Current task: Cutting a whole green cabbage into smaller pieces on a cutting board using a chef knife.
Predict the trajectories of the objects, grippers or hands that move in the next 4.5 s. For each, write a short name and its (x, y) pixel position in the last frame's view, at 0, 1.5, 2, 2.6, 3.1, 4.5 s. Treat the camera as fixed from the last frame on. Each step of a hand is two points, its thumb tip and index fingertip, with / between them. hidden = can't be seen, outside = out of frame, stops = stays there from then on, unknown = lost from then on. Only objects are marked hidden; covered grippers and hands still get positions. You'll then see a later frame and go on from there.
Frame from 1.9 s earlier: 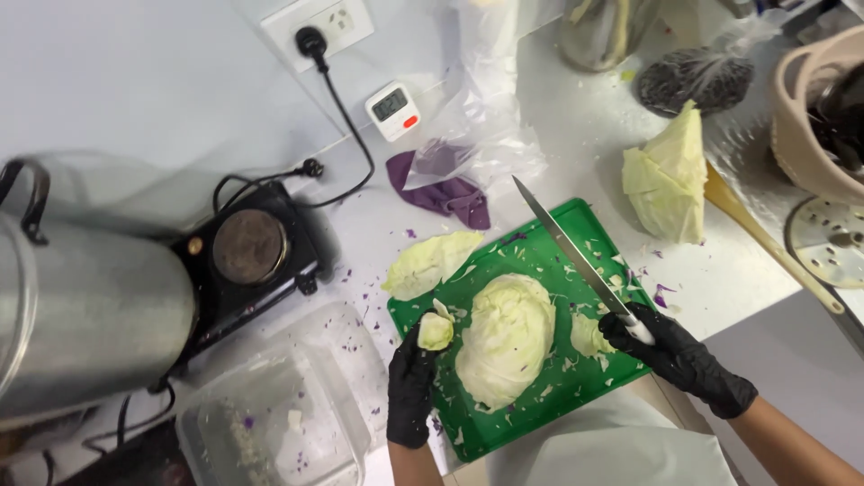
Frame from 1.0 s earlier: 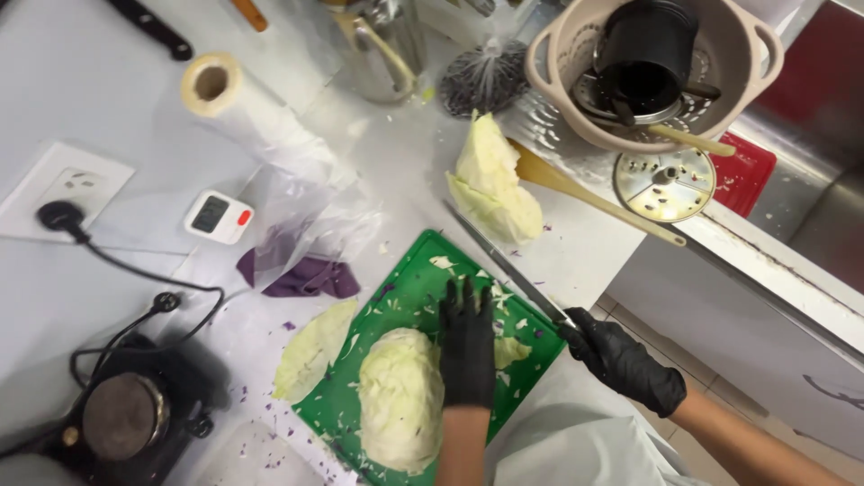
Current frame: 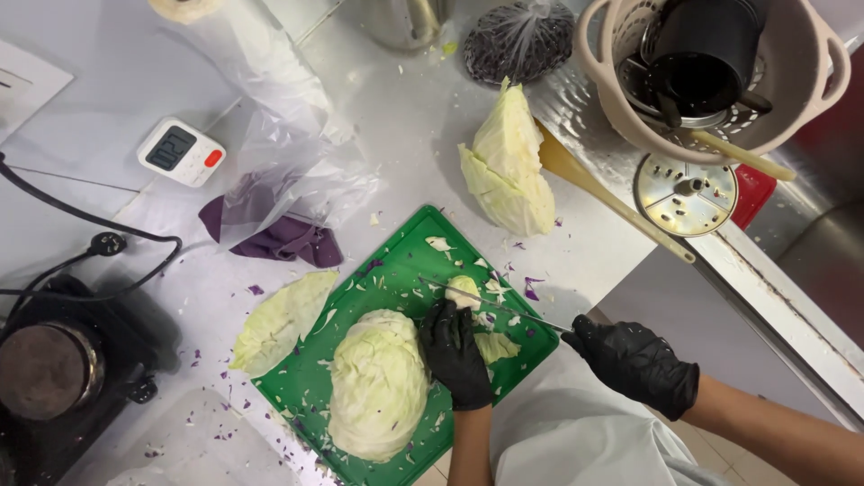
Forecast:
chef knife: (506, 309) (513, 295) (392, 239) (429, 236) (502, 265) (448, 335)
rounded cabbage half: (378, 385) (378, 385) (378, 385) (378, 385) (378, 385) (401, 377)
rounded cabbage core piece: (463, 293) (451, 315) (427, 295) (427, 287) stops
angular cabbage core piece: hidden (455, 288) (435, 277) (444, 271) stops
large loose cabbage leaf: (282, 321) (282, 321) (282, 321) (282, 321) (290, 333) (395, 365)
left hand: (463, 314)/(449, 303) (463, 319)/(441, 315) (440, 301)/(407, 289) (347, 337)/(328, 309) (258, 355)/(237, 334) (439, 413)/(387, 385)
right hand: (574, 345)/(583, 336) (574, 358)/(577, 344) (455, 293)/(447, 267) (489, 290)/(484, 269) (549, 326)/(546, 307) (510, 359)/(514, 338)

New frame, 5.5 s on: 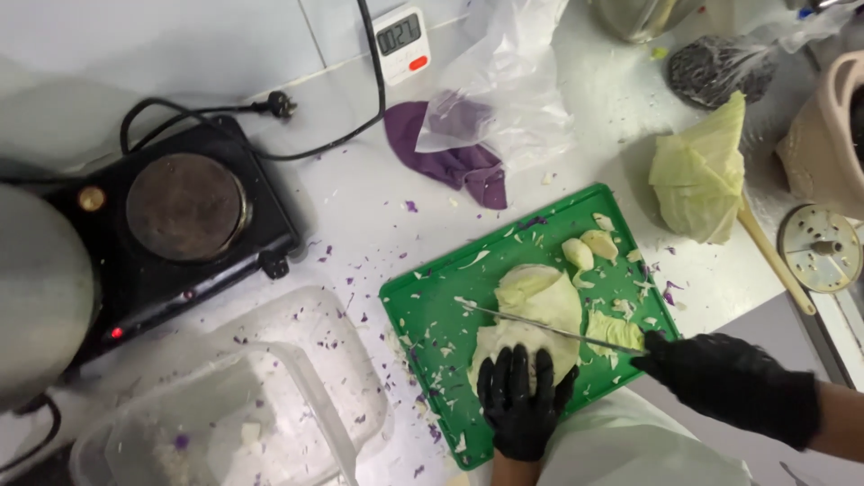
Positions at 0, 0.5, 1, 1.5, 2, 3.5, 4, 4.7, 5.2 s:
chef knife: (560, 332) (548, 332) (582, 354) (577, 361) (560, 371) (550, 300) (534, 310) (591, 321) (561, 316)
rounded cabbage half: (529, 331) (533, 325) (568, 322) (589, 322) (594, 317) (585, 298) (593, 294) (610, 307) (581, 305)
left hand: (571, 370)/(543, 350) (571, 370)/(541, 351) (594, 329)/(595, 286) (588, 330)/(594, 290) (581, 326)/(585, 287) (589, 339)/(580, 300) (593, 332)/(583, 297) (608, 335)/(593, 304) (602, 340)/(583, 313)
right hand: (685, 386)/(647, 351) (626, 372)/(610, 349) (599, 371)/(606, 363) (601, 379)/(597, 361) (588, 385)/(577, 373) (618, 334)/(595, 321) (612, 353)/(587, 337) (698, 374)/(665, 349) (663, 366)/(634, 344)

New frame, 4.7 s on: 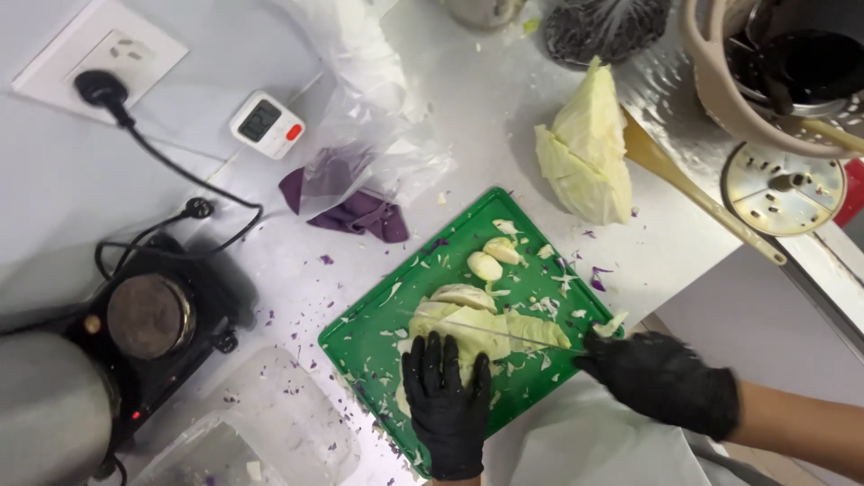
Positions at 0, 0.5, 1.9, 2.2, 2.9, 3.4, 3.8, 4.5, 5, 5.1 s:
chef knife: (499, 333) (470, 333) (545, 350) (637, 379) (490, 376) (503, 356) (471, 340) (525, 356) (542, 379) (541, 413)
rounded cabbage half: (456, 344) (448, 340) (453, 341) (456, 356) (437, 353) (448, 346) (451, 343) (443, 346) (445, 341) (446, 349)
left hand: (481, 361)/(451, 338) (483, 364)/(457, 342) (477, 348)/(433, 337) (489, 388)/(415, 350) (470, 404)/(396, 376) (475, 392)/(415, 372) (478, 390)/(417, 369) (475, 383)/(401, 371) (473, 394)/(395, 375) (472, 396)/(395, 375)
right hand: (607, 375)/(575, 353) (568, 372)/(538, 353) (615, 378)/(624, 362) (724, 448)/(698, 397) (571, 430)/(574, 397) (591, 413)/(569, 389) (560, 394)/(536, 376) (585, 396)/(582, 378) (591, 418)/(601, 400) (567, 436)/(572, 411)

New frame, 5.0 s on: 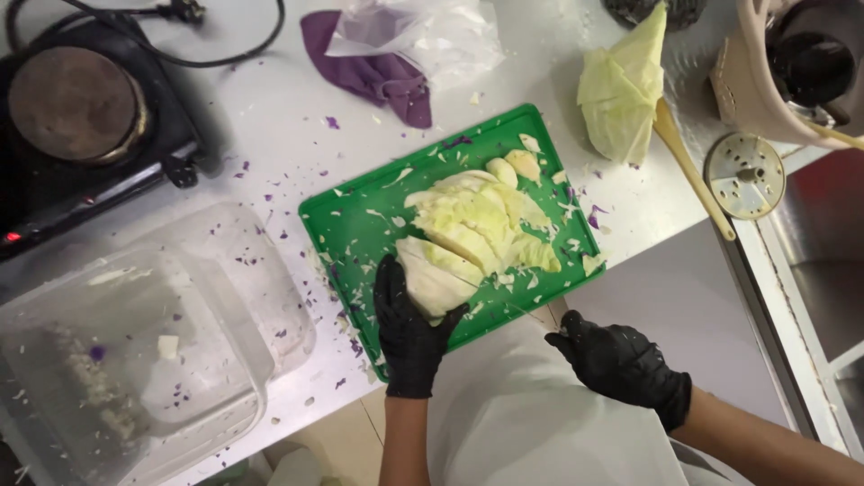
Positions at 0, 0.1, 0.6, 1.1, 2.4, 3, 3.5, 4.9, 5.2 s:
chef knife: (520, 311) (533, 328) (430, 268) (446, 278) (471, 310) (445, 292) (531, 346) (405, 290) (399, 287)
left hand: (466, 306)/(397, 266) (464, 307)/(395, 267) (463, 310)/(401, 272) (463, 312)/(401, 273) (445, 316)/(383, 284) (441, 314)/(388, 286) (446, 313)/(381, 290) (433, 316)/(392, 303) (430, 317)/(393, 303)
right hand: (562, 347)/(573, 332) (555, 350)/(567, 325) (511, 330)/(513, 318) (507, 327)/(514, 316) (543, 371)/(537, 347) (493, 336)/(486, 317) (613, 413)/(592, 382) (471, 335)/(468, 329) (469, 336)/(466, 325)

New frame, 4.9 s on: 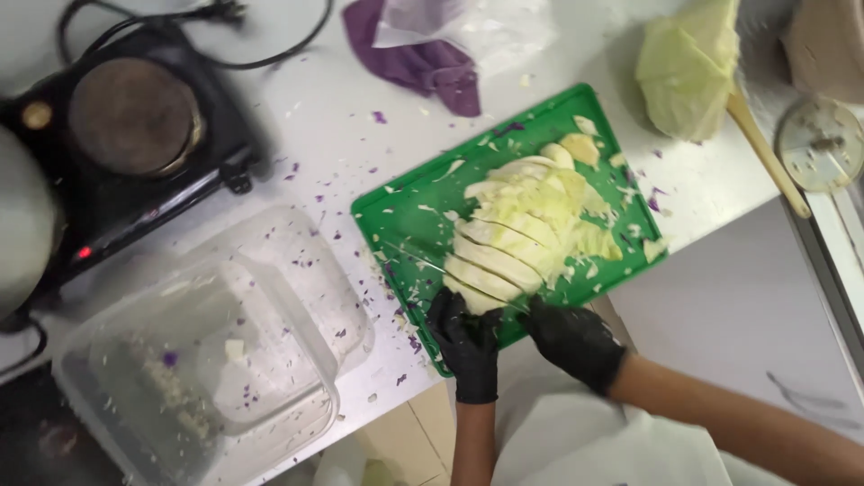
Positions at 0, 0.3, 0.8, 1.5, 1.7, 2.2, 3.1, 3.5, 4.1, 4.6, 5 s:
chef knife: (466, 282) (458, 278) (551, 329) (589, 172) (542, 139) (442, 163) (523, 158) (674, 142) (648, 156) (634, 175) (724, 130)
rounded cabbage half: (509, 236) (508, 236) (506, 238) (527, 249) (536, 247) (494, 266) (476, 263) (479, 250) stops
small torn cabbage leaf: (595, 242) (595, 242) (595, 242) (595, 242) (595, 242) (595, 242) (595, 242) (595, 242) (595, 242) (572, 231) (578, 224)
left hand: (495, 307)/(456, 297) (493, 309)/(457, 297) (493, 310)/(453, 298) (538, 332)/(457, 262) (539, 336)/(449, 267) (538, 294)/(469, 286) (526, 311)/(416, 313) (600, 265)/(554, 232) (490, 191)/(484, 164) (617, 226)/(599, 189) (524, 213)/(515, 198)
right hand: (537, 327)/(533, 320) (532, 326)/(528, 315) (603, 365)/(595, 341) (574, 250)/(608, 190) (554, 226)/(569, 148) (494, 249)/(480, 184) (583, 245)/(561, 157) (692, 234)/(685, 187) (702, 211)/(679, 180) (676, 238)/(665, 198) (725, 208)/(724, 170)

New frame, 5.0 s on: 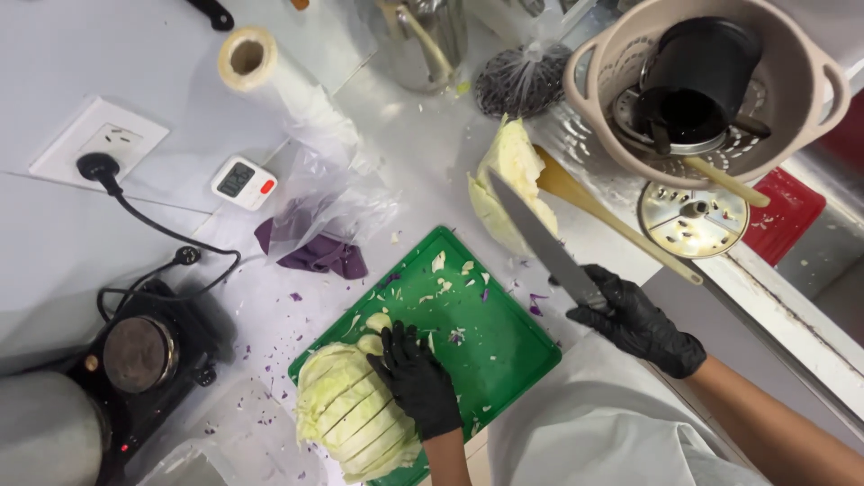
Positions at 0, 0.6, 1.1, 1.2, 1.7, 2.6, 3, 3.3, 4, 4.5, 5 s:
chef knife: (547, 246) (509, 150) (428, 280) (425, 292) (497, 279) (466, 300) (476, 305) (481, 308) (491, 321) (488, 320) (468, 330)
pointed cabbage wedge: (510, 186) (500, 202) (415, 329) (419, 343) (439, 339) (433, 340) (436, 329) stops
small torn cabbage leaf: (439, 360) (419, 359) hidden hidden hidden hidden hidden hidden hidden hidden hidden
left hand: (422, 345)/(414, 333) (472, 221)/(468, 210) (453, 358)/(380, 341) (457, 354)/(383, 340) (487, 361)/(421, 343) (474, 342)/(424, 342) (481, 344)/(432, 340) (477, 342)/(429, 340) (472, 345)/(420, 353) (475, 348)/(427, 352) (473, 346)/(428, 351)
right hand: (570, 315)/(560, 280) (516, 228)/(533, 170) (466, 352)/(459, 332) (467, 360)/(461, 342) (541, 332)/(539, 304) (534, 291)/(549, 281) (537, 296)/(540, 274) (549, 295)/(560, 301) (591, 303)/(563, 289) (566, 315)/(557, 304) (535, 322)/(547, 326)

